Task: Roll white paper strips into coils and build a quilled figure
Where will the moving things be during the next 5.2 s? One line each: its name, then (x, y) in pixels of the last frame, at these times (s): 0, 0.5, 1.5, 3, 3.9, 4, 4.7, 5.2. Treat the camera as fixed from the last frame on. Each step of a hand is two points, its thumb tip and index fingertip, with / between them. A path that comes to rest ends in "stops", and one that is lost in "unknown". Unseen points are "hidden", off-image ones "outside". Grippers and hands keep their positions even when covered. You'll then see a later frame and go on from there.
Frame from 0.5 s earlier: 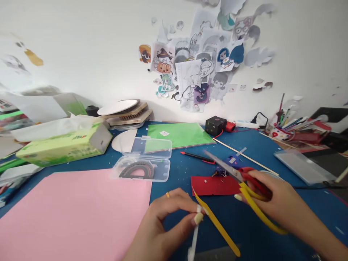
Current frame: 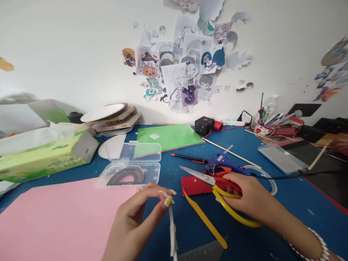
red and yellow handled scissors: (219, 184) (230, 191) stops
yellow tweezers: (206, 220) (206, 220) (206, 220) (193, 206) (210, 206) (209, 205) (210, 214) (211, 214)
white paper strip: (172, 221) (171, 223) (173, 221) (178, 229) (183, 233) (184, 234) (186, 243) (186, 244)
blue hot glue gun: (224, 162) (224, 162) (226, 163) (225, 153) stops
left hand: (166, 197)/(168, 201) (170, 198)/(170, 202) (172, 195)/(170, 199) (178, 201)/(178, 203) (184, 209)/(185, 218) (184, 211)/(186, 220) (188, 216)/(190, 230) (189, 216)/(192, 231)
right hand: (224, 194)/(218, 183) (239, 204)/(231, 188) (235, 169)/(236, 164) (198, 208)/(197, 208) (217, 207)/(211, 202) (215, 208)/(210, 203) (219, 220)/(215, 213) (219, 220)/(215, 215)

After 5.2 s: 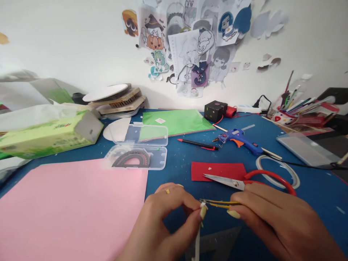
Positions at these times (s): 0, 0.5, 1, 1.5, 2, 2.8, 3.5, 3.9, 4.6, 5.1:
yellow tweezers: (228, 205) (229, 204) (227, 201) (229, 193) (224, 194) (222, 196) (223, 196) (227, 196) stops
white paper strip: (198, 235) (195, 236) (197, 229) (195, 231) (192, 230) (195, 234) (198, 231) (195, 240) stops
left hand: (202, 205)/(204, 220) (203, 209)/(204, 220) (207, 206)/(201, 223) (195, 205)/(198, 214) (193, 201)/(197, 210) (197, 206)/(201, 216) (196, 205)/(199, 218) (194, 207)/(201, 215) (194, 206)/(201, 217) (192, 204)/(200, 211)
right hand: (237, 212)/(230, 205) (239, 211)/(234, 207) (235, 209)/(233, 202) (232, 196)/(225, 192) (231, 197)/(223, 190) (233, 200)/(224, 196) (229, 199)/(218, 195) (223, 196)/(215, 198) (220, 200)/(214, 202) (219, 204)/(214, 197)

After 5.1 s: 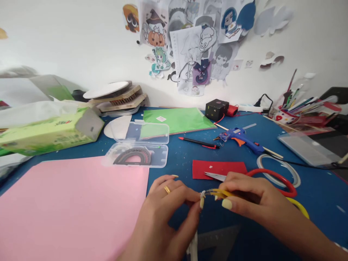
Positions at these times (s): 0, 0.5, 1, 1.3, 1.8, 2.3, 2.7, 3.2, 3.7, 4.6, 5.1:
yellow tweezers: (231, 194) (230, 191) (226, 193) (226, 194) (226, 195) (223, 193) (219, 197) (217, 199) (217, 196) (221, 197) (222, 196)
white paper strip: (195, 235) (192, 232) (192, 233) (193, 233) (192, 234) (200, 225) (201, 229) (199, 231) (199, 229) (208, 231) (204, 230)
left hand: (193, 202)/(202, 208) (193, 197)/(200, 203) (193, 198)/(200, 205) (195, 199)/(203, 206) (196, 201)/(204, 206) (203, 198)/(207, 205) (201, 189)/(204, 216) (202, 190)/(198, 217) (199, 189)/(196, 212) (196, 186)/(202, 215) (206, 205)/(204, 210)
right hand: (220, 201)/(215, 195) (233, 194)/(217, 185) (234, 196)/(222, 191) (233, 195)/(223, 193) (234, 196)/(224, 194) (239, 204)/(225, 194) (245, 220)/(222, 202) (238, 217)/(217, 202) (221, 204)/(216, 189) (229, 196)/(221, 195) (228, 196)/(221, 193)

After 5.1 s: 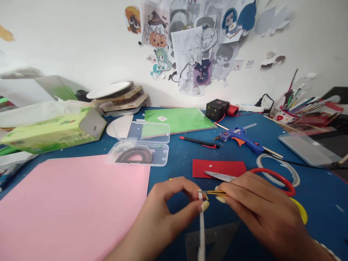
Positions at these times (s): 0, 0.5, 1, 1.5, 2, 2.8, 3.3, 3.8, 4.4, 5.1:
yellow tweezers: (221, 193) (223, 187) (222, 189) (219, 192) (220, 192) (217, 191) (216, 192) (211, 195) (218, 198) (219, 206)
white paper strip: (202, 225) (191, 222) (187, 224) (187, 227) (186, 229) (195, 225) (199, 226) (194, 228) (195, 229) (200, 232)
left hand: (205, 202)/(203, 206) (199, 192)/(199, 199) (197, 190)/(198, 197) (199, 196)/(202, 204) (198, 195)/(201, 203) (203, 197)/(203, 207) (209, 191)/(204, 205) (203, 187)/(200, 208) (204, 197)/(204, 209) (206, 200)/(204, 217)
right hand: (226, 194)/(219, 190) (232, 193)/(219, 180) (227, 192)/(217, 183) (228, 193)/(218, 188) (226, 194)/(216, 188) (232, 201)/(219, 190) (232, 209)/(221, 193) (227, 211)/(213, 194) (220, 198)/(212, 203) (240, 215)/(218, 195)

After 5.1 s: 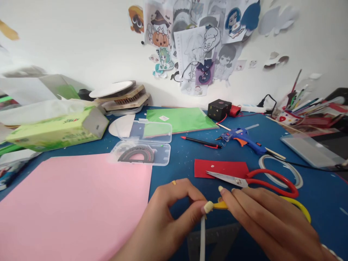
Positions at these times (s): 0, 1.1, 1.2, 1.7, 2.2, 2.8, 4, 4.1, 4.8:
white paper strip: (203, 232) (205, 231) (206, 232) (202, 234) (200, 235) (198, 235) (194, 240) (195, 239) (196, 227)
left hand: (209, 200)/(207, 217) (210, 200)/(206, 220) (210, 201)/(206, 219) (209, 203)/(201, 219) (214, 207)/(202, 215) (214, 204)/(201, 218) (206, 204)/(205, 216) (207, 206)/(203, 218) (208, 203)/(210, 209)
right hand: (244, 216)/(221, 196) (245, 215)/(223, 198) (245, 216)/(224, 197) (251, 221)/(220, 198) (253, 222)/(219, 197) (250, 225)/(216, 200) (224, 201)/(218, 207) (226, 201)/(217, 204) (234, 198)/(222, 196)

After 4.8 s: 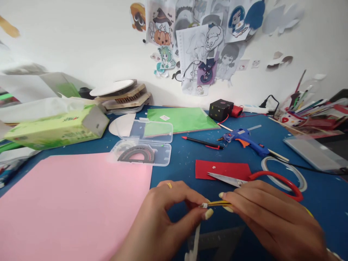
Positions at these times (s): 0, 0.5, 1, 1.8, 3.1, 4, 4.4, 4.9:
yellow tweezers: (224, 204) (224, 208) (227, 213) (224, 203) (221, 209) (224, 200) stops
white paper strip: (197, 232) (197, 235) (202, 243) (200, 232) (194, 237) (200, 227) (197, 227) (197, 225)
left hand: (210, 207)/(212, 213) (208, 210)/(208, 224) (216, 212)/(209, 231) (204, 203)/(205, 211) (204, 211)/(213, 219) (202, 201)/(205, 191) (203, 202)/(208, 199) (206, 198)/(204, 201)
right hand: (238, 202)/(225, 199) (251, 221)/(225, 208) (247, 222)/(222, 214) (229, 201)/(225, 205) (222, 201)/(222, 214) (236, 199)/(227, 196) (236, 198)/(228, 197) (234, 199)/(228, 195)

